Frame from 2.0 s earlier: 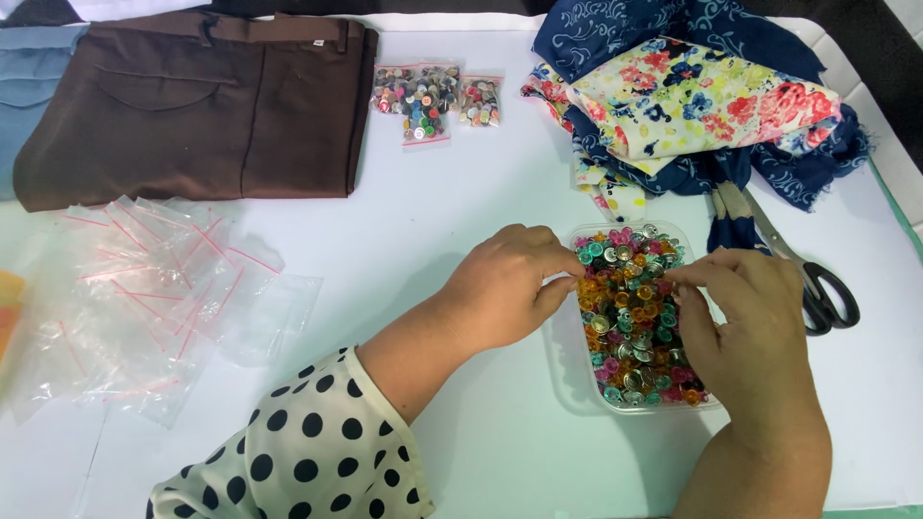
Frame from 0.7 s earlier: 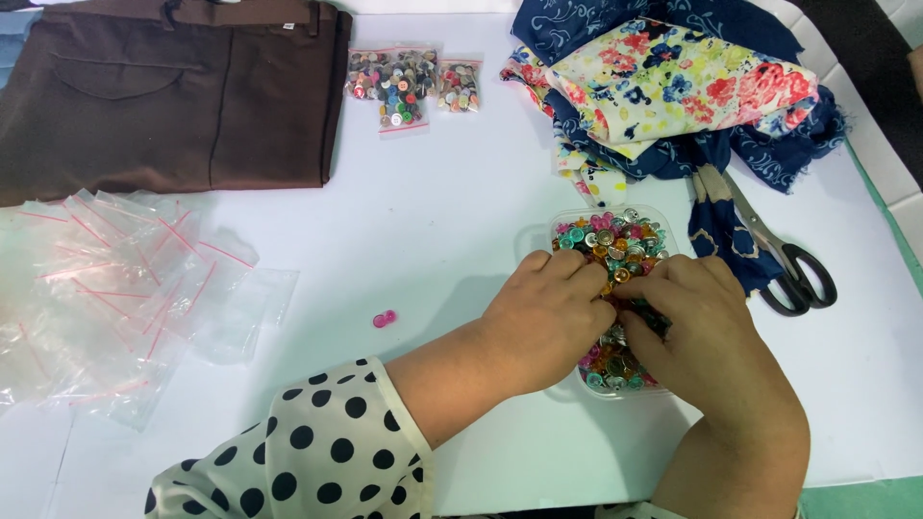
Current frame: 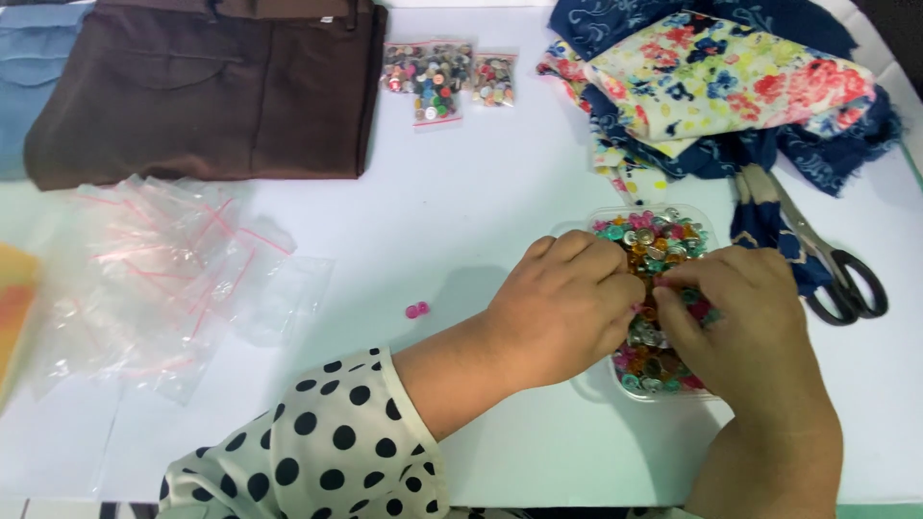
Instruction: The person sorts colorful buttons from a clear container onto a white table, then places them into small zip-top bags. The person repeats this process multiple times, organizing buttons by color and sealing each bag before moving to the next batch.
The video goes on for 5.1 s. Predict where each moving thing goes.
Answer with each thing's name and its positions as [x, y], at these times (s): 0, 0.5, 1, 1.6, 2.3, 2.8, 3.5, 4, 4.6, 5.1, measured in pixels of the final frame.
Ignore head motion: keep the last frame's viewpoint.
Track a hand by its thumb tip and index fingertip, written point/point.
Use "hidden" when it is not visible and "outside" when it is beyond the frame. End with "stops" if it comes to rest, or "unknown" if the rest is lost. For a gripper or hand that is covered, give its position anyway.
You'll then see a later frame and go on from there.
pink button: hidden hidden hidden hidden hidden hidden [458, 313] [386, 286] [394, 295] [401, 302]
pink button: hidden hidden hidden hidden hidden hidden [548, 360] [453, 307] [444, 308] [442, 310]
left hand: [624, 303]/[631, 297] [381, 301]/[384, 300] [391, 317]/[395, 278] [452, 321]/[460, 310] [636, 353]/[617, 345] [638, 350]/[617, 353] [455, 320]/[453, 314] [382, 290]/[380, 288] [403, 301]/[407, 283] [575, 370]/[589, 358]
right hand: [665, 290]/[665, 286] [447, 325]/[457, 335] [419, 320]/[419, 302] [733, 394]/[733, 366] [701, 368]/[699, 347] [709, 367]/[699, 351] [531, 368]/[522, 364] [428, 309]/[416, 303] [432, 337]/[422, 324] [779, 383]/[756, 343]

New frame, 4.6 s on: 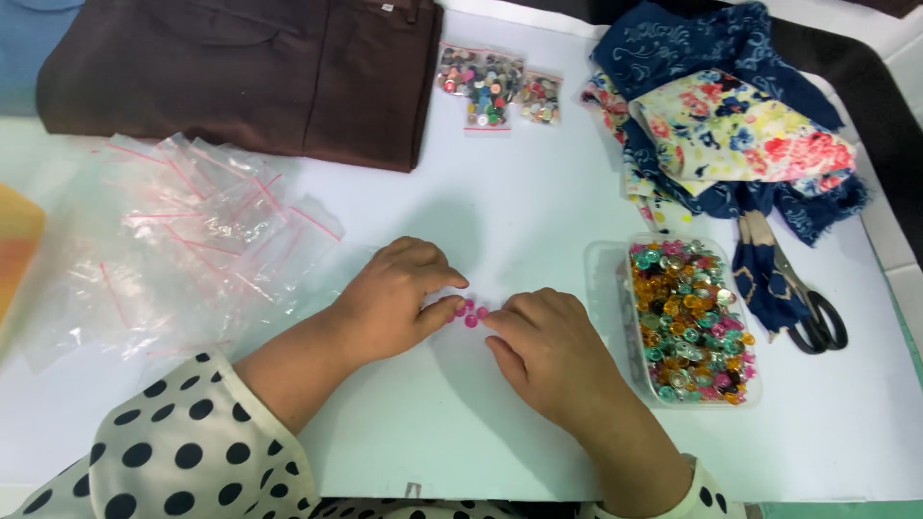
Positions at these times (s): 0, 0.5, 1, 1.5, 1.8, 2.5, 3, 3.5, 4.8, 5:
pink button: hidden hidden hidden hidden hidden hidden [479, 284] [427, 287] [421, 314] [420, 318]
left hand: [459, 303]/[464, 286] [619, 378]/[631, 368] [657, 363]/[684, 357] [651, 349]/[638, 358] [642, 357]/[633, 371] [647, 352]/[655, 366] [470, 288]/[475, 281] [418, 288]/[425, 290] [430, 334]/[445, 308] [424, 330]/[438, 295]
right hand: [494, 339]/[485, 326] [790, 398]/[775, 364] [738, 381]/[735, 366] [726, 387]/[723, 380] [722, 383]/[719, 374] [755, 391]/[767, 383] [552, 375]/[538, 359] [487, 304]/[462, 286] [492, 311]/[456, 297] [498, 312]/[461, 292]

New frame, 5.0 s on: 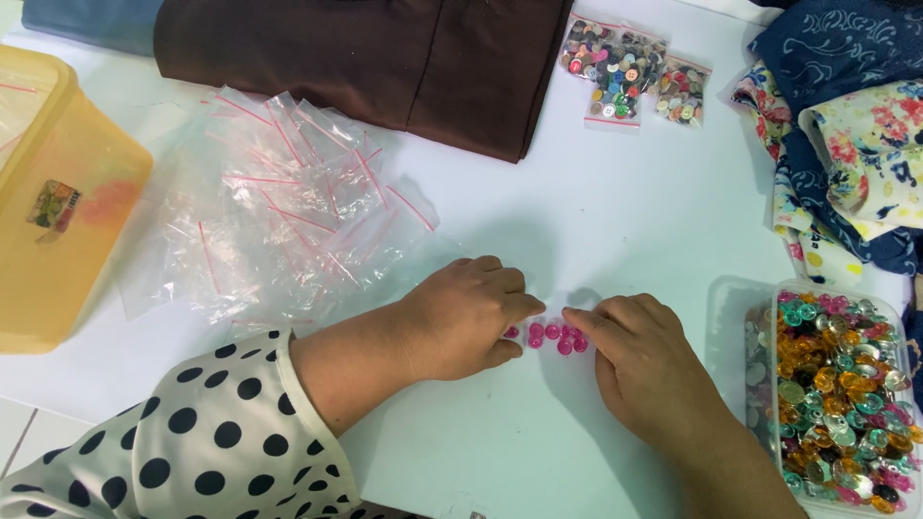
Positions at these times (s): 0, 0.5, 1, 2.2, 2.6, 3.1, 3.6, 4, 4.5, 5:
left hand: [515, 346]/[537, 310] [517, 345]/[542, 326] [553, 339]/[565, 314] [796, 363]/[827, 365] [826, 389]/[832, 373] [836, 390]/[857, 379] [827, 421]/[843, 401] [824, 424]/[839, 404] [844, 429]/[890, 409] [864, 426]/[871, 402]
right hand: [607, 344]/[567, 314] [602, 345]/[564, 315] [627, 354]/[587, 331] [883, 397]/[855, 371] [873, 397]/[856, 385] outside outside/[905, 381] [920, 406]/[866, 387] outside/[919, 383] outside/[890, 375]

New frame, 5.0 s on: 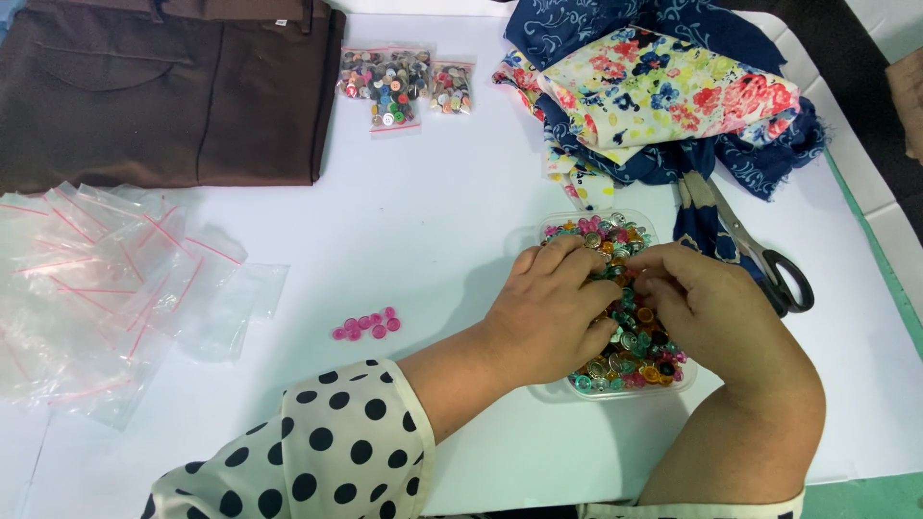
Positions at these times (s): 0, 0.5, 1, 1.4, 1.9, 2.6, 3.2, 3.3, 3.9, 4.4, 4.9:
pink button: hidden [609, 306] [606, 314] [608, 320] [614, 323] [322, 289] [334, 312] [342, 320] [338, 335] [347, 336] [347, 335]
pink button: hidden hidden hidden hidden [631, 292] [343, 312] [377, 298] [380, 301] [381, 310] [383, 319] [375, 322]
left hand: [610, 318]/[615, 297] [608, 310]/[612, 299] [608, 319]/[610, 307] [607, 323]/[612, 312] [613, 326]/[617, 316] [324, 298]/[328, 287] [327, 319]/[333, 312] [330, 326]/[337, 320] [341, 344]/[346, 311] [359, 350]/[360, 305] [350, 351]/[351, 313]
right hand: [662, 283]/[626, 271] [673, 287]/[634, 284] [648, 306]/[617, 308] [644, 303]/[619, 301] [647, 303]/[623, 297] [355, 308]/[334, 309] [383, 296]/[375, 294] [388, 296]/[379, 297] [414, 308]/[383, 307] [391, 338]/[371, 312] [369, 341]/[359, 316]

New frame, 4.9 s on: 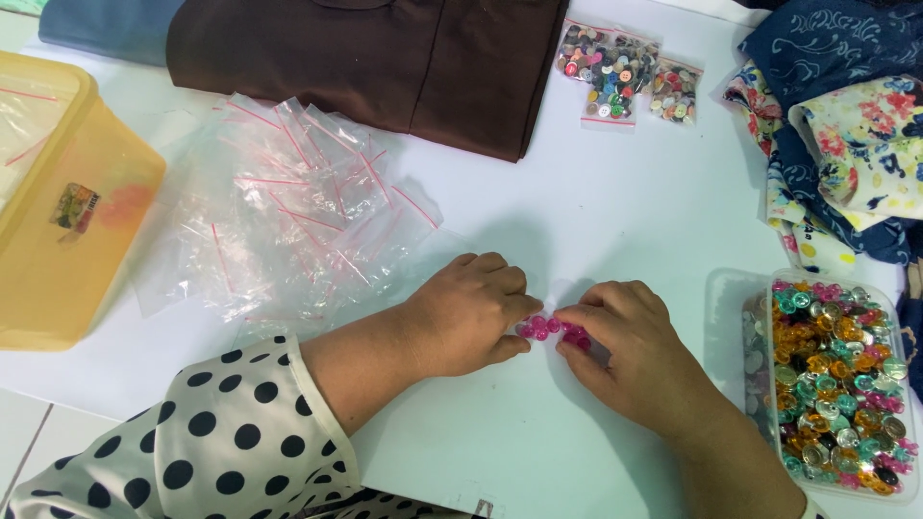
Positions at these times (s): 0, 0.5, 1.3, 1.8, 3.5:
right hand: [563, 348]/[555, 318] [566, 350]/[559, 318] [563, 362]/[561, 313] [590, 356]/[579, 319] [584, 358]/[585, 314]

